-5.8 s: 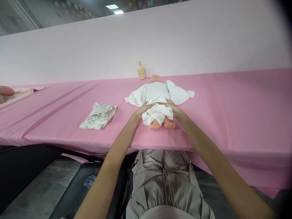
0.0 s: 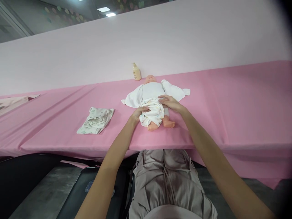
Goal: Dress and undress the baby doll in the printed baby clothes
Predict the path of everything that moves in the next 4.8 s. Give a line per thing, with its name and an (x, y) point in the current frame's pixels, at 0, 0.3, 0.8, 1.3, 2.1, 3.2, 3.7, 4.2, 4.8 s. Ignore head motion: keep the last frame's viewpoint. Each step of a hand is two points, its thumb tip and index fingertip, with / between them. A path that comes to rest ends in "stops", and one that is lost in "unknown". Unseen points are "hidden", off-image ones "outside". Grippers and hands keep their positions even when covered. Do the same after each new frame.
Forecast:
white printed baby pants: (152, 113) (153, 113) (151, 112) (152, 114) (157, 111) (164, 111) (164, 115) stops
left hand: (149, 107)/(152, 105) (149, 107)/(146, 108) (147, 105)/(144, 107) (151, 108)/(146, 111) (158, 107)/(152, 104) (161, 111)/(163, 107) (166, 111)/(169, 109) (162, 108)/(162, 103) (170, 112)/(170, 111)
right hand: (160, 100)/(158, 98) (166, 110)/(161, 97) (161, 112)/(158, 99) unknown

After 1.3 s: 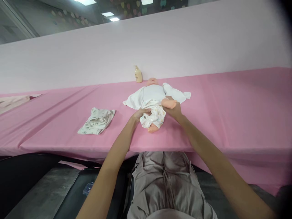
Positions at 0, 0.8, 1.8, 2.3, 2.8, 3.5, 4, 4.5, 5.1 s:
white printed baby pants: (154, 116) (159, 114) (166, 114) (165, 117) (164, 118) (164, 117) (160, 115) (165, 119) (165, 120)
left hand: (153, 110)/(147, 113) (160, 109)/(153, 107) (162, 113)/(165, 109) (167, 113)/(171, 111) (163, 110)/(164, 105) (171, 114)/(171, 113) (183, 127)/(190, 126) unknown

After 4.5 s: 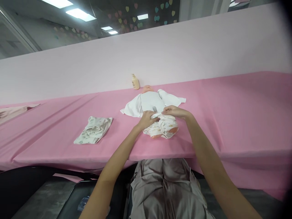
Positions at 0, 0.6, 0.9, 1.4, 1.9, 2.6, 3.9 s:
right hand: (161, 114)/(165, 115) (159, 116)/(158, 111) (159, 112)/(159, 112) (160, 115)/(164, 116) unknown

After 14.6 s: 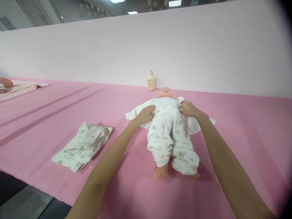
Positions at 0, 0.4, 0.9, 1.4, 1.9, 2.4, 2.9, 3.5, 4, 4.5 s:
left hand: (152, 114)/(156, 113) (153, 109)/(156, 109) (155, 110)/(155, 99) unknown
right hand: (181, 111)/(179, 111) (182, 111)/(180, 111) (182, 114)/(178, 112) (181, 112)/(179, 112) (184, 108)/(183, 109) (183, 106)/(182, 107) (179, 105)/(176, 105) (179, 105)/(176, 105) (179, 105)/(176, 105) (184, 109)/(178, 109)

